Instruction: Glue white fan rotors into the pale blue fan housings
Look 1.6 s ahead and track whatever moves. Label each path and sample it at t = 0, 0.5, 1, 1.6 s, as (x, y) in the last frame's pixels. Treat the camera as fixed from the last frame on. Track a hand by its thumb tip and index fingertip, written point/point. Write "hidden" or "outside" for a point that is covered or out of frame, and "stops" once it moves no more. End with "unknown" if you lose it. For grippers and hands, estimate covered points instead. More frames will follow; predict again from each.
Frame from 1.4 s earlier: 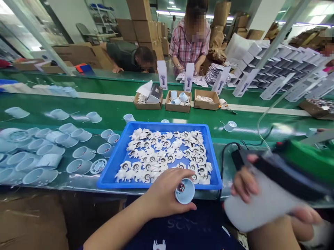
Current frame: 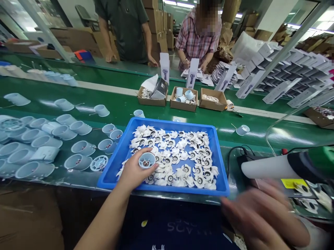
pale blue fan housing: (147, 161) (145, 162) (157, 186) (174, 190)
white fan rotor: hidden hidden (183, 179) (178, 185)
left hand: (156, 162)/(150, 151) (156, 164)/(149, 152) (161, 193)/(164, 170) (177, 189)/(181, 179)

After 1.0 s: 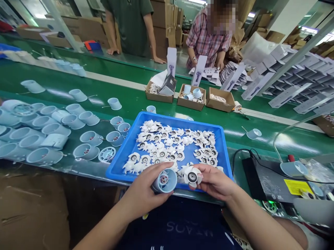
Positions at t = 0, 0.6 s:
pale blue fan housing: (165, 181) (182, 186)
white fan rotor: (193, 176) (187, 182)
left hand: (169, 188)/(173, 166) (185, 186)/(190, 176)
right hand: (197, 174)/(189, 173) (186, 187)/(183, 186)

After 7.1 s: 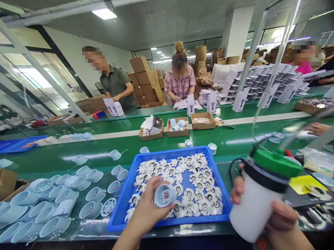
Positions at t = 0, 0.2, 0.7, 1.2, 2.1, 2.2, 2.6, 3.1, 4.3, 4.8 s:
white glue dispenser with green cap: hidden (231, 167) (229, 167) (227, 166) (257, 169) (257, 169) (257, 169) (257, 169) (257, 169) (278, 179)
pale blue fan housing: (165, 196) (197, 207) (205, 226) (204, 222) (146, 188) (149, 186) (151, 191) (159, 205) (167, 194) (177, 146)
white fan rotor: hidden hidden hidden hidden hidden hidden hidden (180, 194) (169, 194) hidden
pale blue fan housing: (145, 150) (145, 150) (145, 150) (145, 150) (145, 150) (145, 150) (145, 150) (145, 150) (145, 150) (151, 151)
left hand: (169, 203)/(162, 181) (199, 219)/(205, 193) (219, 241)/(212, 215) (217, 234)/(212, 216) (158, 190)/(147, 179) (159, 189)/(149, 179) (159, 195)/(155, 177) (172, 220)/(169, 192) (176, 200)/(171, 179) (174, 140)/(173, 137)

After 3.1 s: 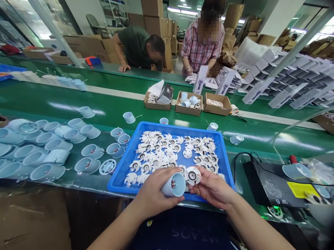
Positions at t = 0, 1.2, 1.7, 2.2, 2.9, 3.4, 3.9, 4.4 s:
white glue dispenser with green cap: (325, 215) (325, 215) (309, 200) (300, 191) (291, 180) (284, 183) (318, 199) (318, 199)
pale blue fan housing: (174, 185) (185, 176) (199, 125) stops
white fan rotor: (193, 176) (181, 173) hidden hidden hidden hidden hidden hidden
pale blue fan housing: (164, 121) (164, 121) (169, 123) (173, 125) (234, 232) (227, 234) (163, 167) (155, 175)
left hand: (180, 197)/(181, 171) (186, 180)/(185, 158) (186, 117)/(184, 113) (172, 132)/(171, 118) (235, 249)/(228, 210) outside/(223, 192) (170, 167)/(163, 153) (164, 179)/(157, 161)
right hand: (196, 176)/(187, 172) (216, 206)/(212, 195) unknown

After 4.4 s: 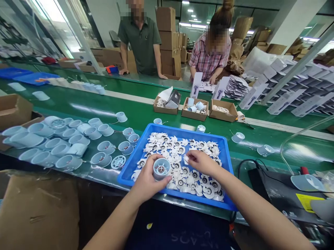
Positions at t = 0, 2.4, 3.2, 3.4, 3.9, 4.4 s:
white glue dispenser with green cap: (325, 210) hidden (289, 159) (287, 158) (268, 153) (295, 174)
pale blue fan housing: (161, 169) (209, 128) stops
pale blue fan housing: (158, 122) (184, 115) (226, 208) (228, 208) (223, 203) (177, 157)
left hand: (169, 175)/(163, 158) (176, 124)/(173, 112) (234, 225)/(228, 206) (235, 226)/(229, 206) (232, 227)/(230, 193) (181, 165)/(177, 153)

